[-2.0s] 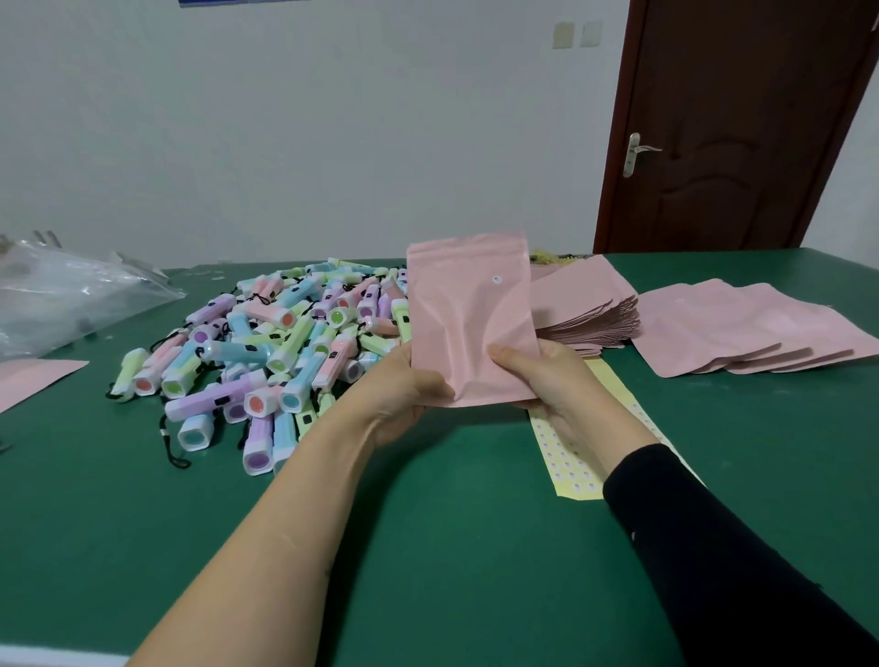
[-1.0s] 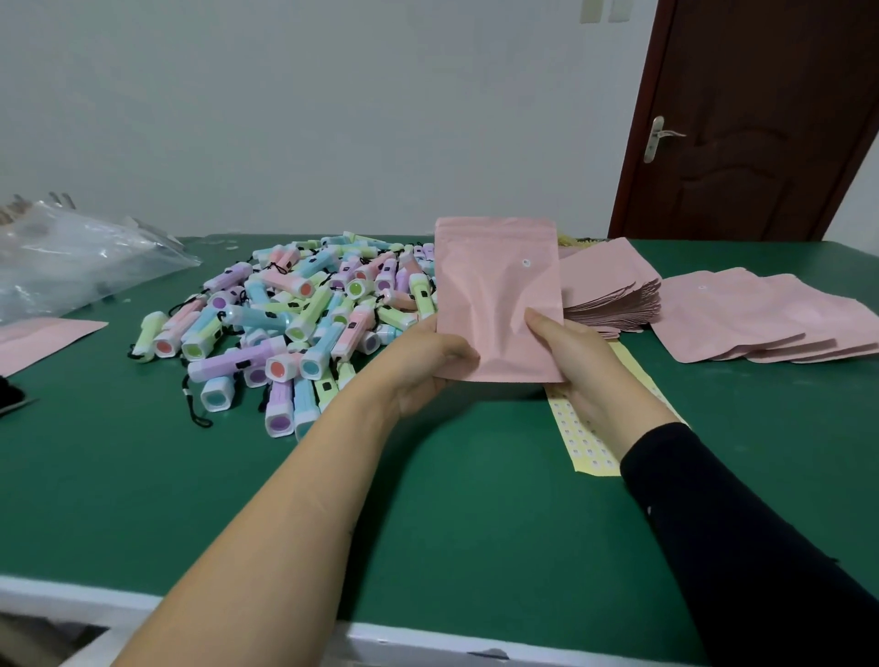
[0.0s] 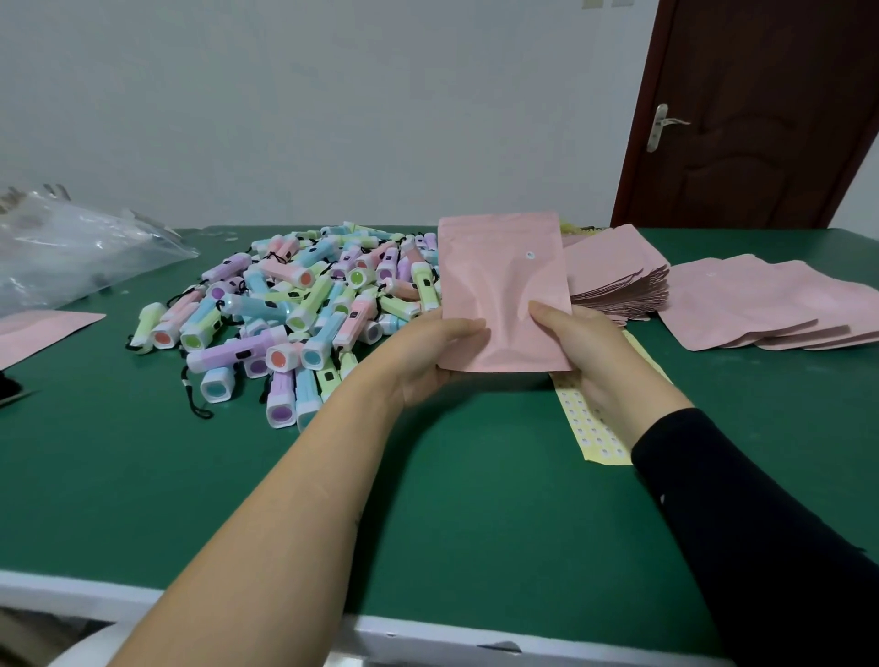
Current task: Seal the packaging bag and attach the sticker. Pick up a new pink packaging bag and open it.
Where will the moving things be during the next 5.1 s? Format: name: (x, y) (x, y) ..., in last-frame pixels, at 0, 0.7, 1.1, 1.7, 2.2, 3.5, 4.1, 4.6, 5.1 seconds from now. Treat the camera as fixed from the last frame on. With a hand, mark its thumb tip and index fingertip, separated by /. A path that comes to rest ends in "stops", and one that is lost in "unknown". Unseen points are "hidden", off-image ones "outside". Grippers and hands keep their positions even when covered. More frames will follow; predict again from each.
pink zip bag with sticker: (504, 293) (506, 289) (507, 277) (496, 265) (513, 244) (724, 276) stops
left hand: (484, 322)/(489, 311) (492, 328)/(494, 317) (488, 329)/(495, 308) (484, 323)/(486, 307) (505, 308)/(510, 296) (520, 329)/(534, 330) stops
right hand: (530, 303)/(523, 310) (537, 302)/(528, 295) (529, 305)/(526, 299) (525, 319)/(522, 311) (520, 311)/(513, 301) (731, 313)/(739, 315) (744, 319)/(778, 309) (671, 334)/(669, 326) (663, 335)/(648, 318)

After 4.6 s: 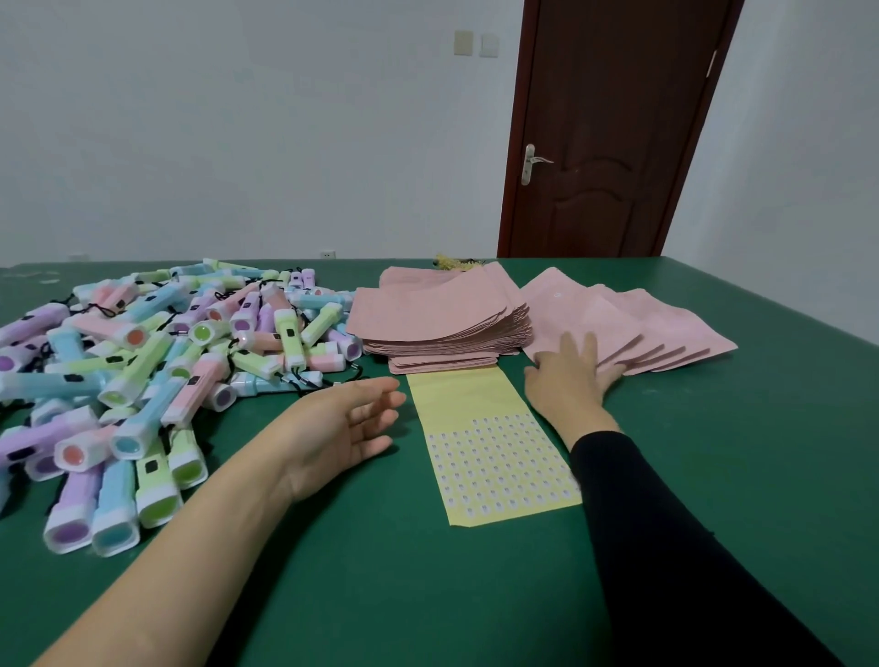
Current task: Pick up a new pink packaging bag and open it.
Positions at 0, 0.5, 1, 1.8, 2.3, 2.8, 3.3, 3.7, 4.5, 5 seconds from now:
pink zip bag: (433, 307) (433, 307) (433, 307) (405, 297) (211, 288) (261, 288) (251, 316) (252, 308) (248, 311) (282, 340)
left hand: (387, 386)/(403, 383) (382, 388)/(401, 386) (394, 392)/(412, 387) (376, 393)/(393, 387) (298, 296)/(300, 293) (322, 304)/(320, 312) (320, 315)/(318, 318) (317, 304)/(313, 311) (323, 333)/(323, 370) (327, 342)/(330, 358)
right hand: (536, 367)/(536, 358) (529, 369)/(516, 352) (528, 329)/(526, 308) (496, 291)/(508, 296) (329, 329)/(307, 285) (315, 334)/(306, 306) (330, 326)/(314, 322) (338, 330)/(319, 309) (339, 336)/(335, 298) (346, 341)/(344, 355)

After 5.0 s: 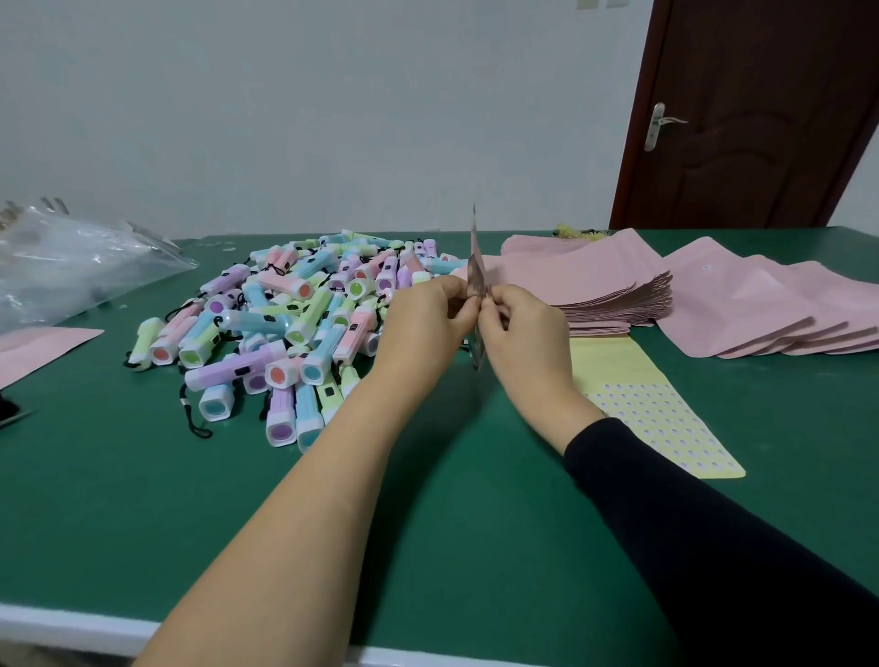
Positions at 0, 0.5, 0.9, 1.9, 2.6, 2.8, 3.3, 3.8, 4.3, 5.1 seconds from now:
pink zip bag: (477, 275) (472, 276) (457, 254) (472, 293) (477, 290) (484, 286) (482, 285) (492, 287) (490, 278) (469, 284)
left hand: (472, 297)/(475, 311) (464, 298)/(470, 313) (474, 303)/(474, 300) (445, 337)/(440, 257) (460, 322)/(455, 248) (465, 320)/(438, 246) (461, 328)/(477, 279) (496, 335)/(502, 318) (490, 276)/(535, 312) (453, 264)/(509, 288)
right hand: (489, 297)/(485, 311) (497, 296)/(486, 304) (481, 317)/(465, 269) (518, 339)/(485, 256) (503, 330)/(505, 273) (511, 327)/(496, 274) (511, 323)/(501, 272) (510, 336)/(498, 272) (520, 335)/(508, 254) (526, 278)/(537, 280)

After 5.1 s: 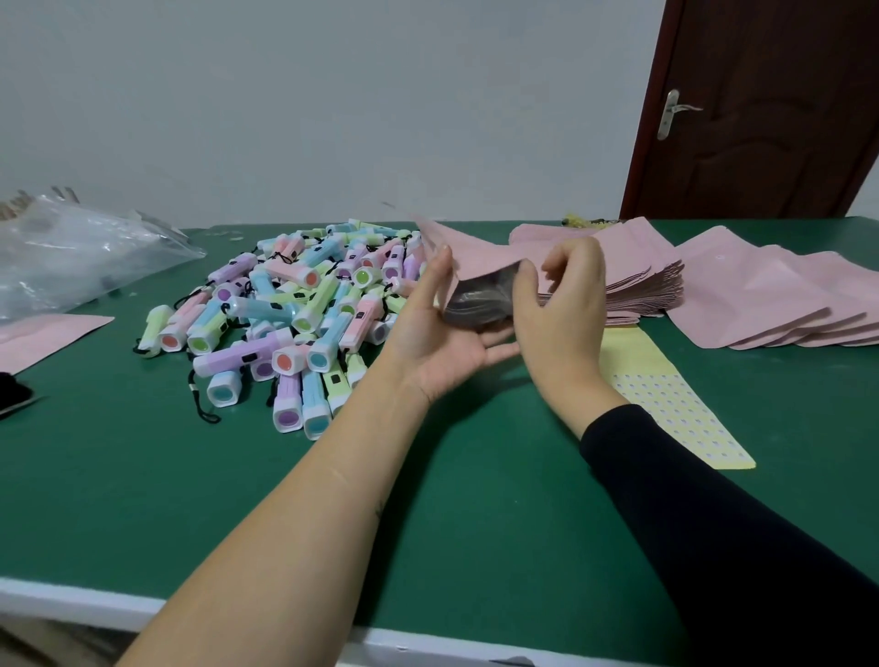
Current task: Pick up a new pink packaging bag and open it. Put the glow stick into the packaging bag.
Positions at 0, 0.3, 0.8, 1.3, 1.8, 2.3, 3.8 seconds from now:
pink zip bag: (477, 271) (481, 264) (469, 275) (478, 275) (326, 229) (340, 228) (432, 234)
pink glow stick flashlight: (361, 320) (361, 320) (361, 320) (361, 320) hidden hidden (417, 260)
left hand: (460, 250)/(517, 277) (457, 249)/(512, 260) (454, 245)/(507, 252) (475, 262)/(506, 267) (272, 215)/(366, 213) (277, 215)/(379, 216) (386, 222)/(461, 236)
right hand: (534, 265)/(545, 268) (470, 305)/(466, 316) (457, 309)/(462, 343) (481, 313)/(477, 304) (434, 329)/(411, 309) (389, 343)/(385, 334) (416, 262)/(422, 258)

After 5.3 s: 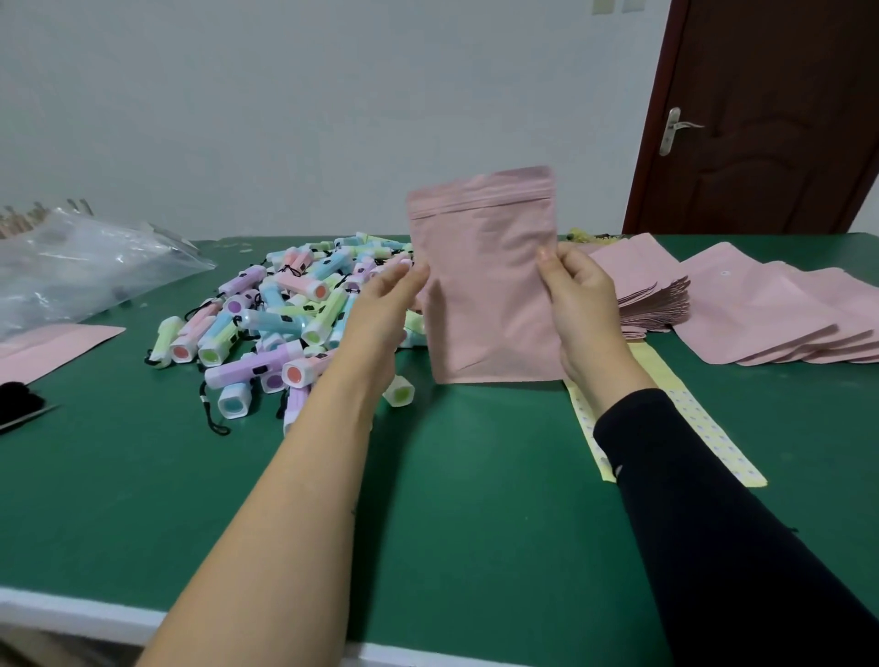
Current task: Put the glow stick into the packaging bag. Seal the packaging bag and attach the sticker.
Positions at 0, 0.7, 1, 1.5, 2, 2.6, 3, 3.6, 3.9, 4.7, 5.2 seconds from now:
pink zip bag: (488, 278) (466, 302) (468, 325) (478, 337) (478, 346) (480, 345) (482, 336) (487, 347) (486, 352) (485, 366) (485, 369)
left hand: (425, 265)/(417, 267) (441, 281)/(439, 281) (450, 290)/(442, 285) (471, 296)/(458, 298) (464, 312)/(452, 303) (469, 315)/(457, 310) (463, 298)/(452, 301) (479, 323)/(469, 316) (473, 325)/(462, 312) (436, 301)/(425, 298) (428, 316)/(421, 310)
right hand: (539, 246)/(535, 273) (479, 329)/(479, 317) (474, 310)/(476, 304) (480, 304)/(485, 303) (475, 312)/(481, 310) (481, 315)/(492, 305) (490, 307)/(498, 301) (485, 325)/(490, 311) (472, 325)/(486, 319) (480, 343)/(493, 328) (479, 350)/(493, 335)

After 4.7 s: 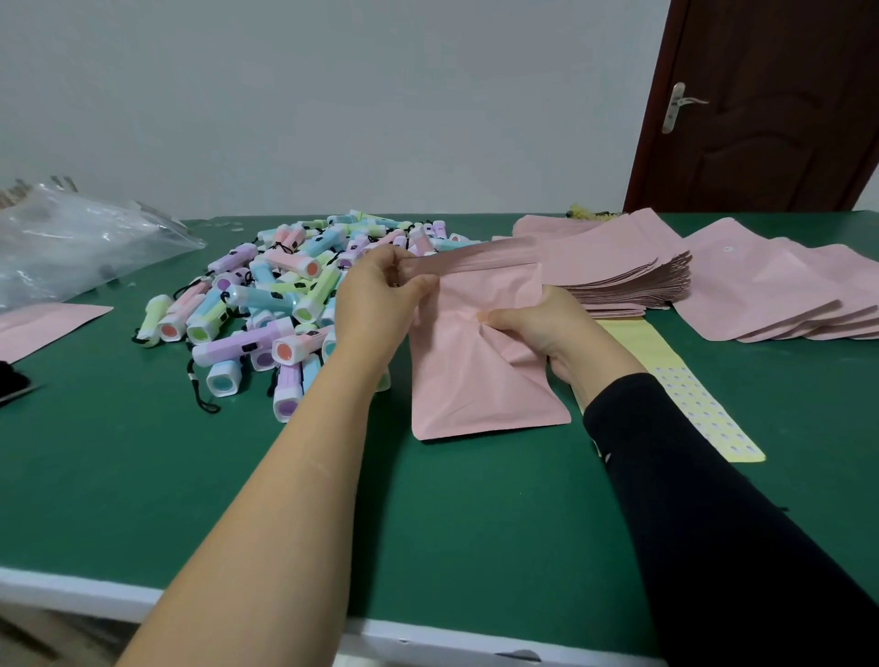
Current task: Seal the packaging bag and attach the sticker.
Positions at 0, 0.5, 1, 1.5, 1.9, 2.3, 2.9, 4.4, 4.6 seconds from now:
pink zip bag: (481, 342) (480, 346) (486, 349) (487, 352) (491, 355) (485, 363) (482, 368) (484, 385) (495, 369)
left hand: (430, 276)/(419, 273) (422, 292)/(414, 286) (414, 293)/(416, 294) (424, 294)/(414, 307) (442, 287)/(436, 293) (450, 286)/(444, 289) (457, 287)/(452, 294) (473, 289)/(445, 312) (443, 288)/(408, 308)
right hand: (476, 320)/(489, 305) (475, 327)/(489, 311) (480, 332)/(497, 318) (477, 331)/(493, 320) (477, 334)/(486, 318) (471, 339)/(476, 319) (465, 342)/(468, 322) (485, 280)/(475, 287) (518, 264)/(510, 279)

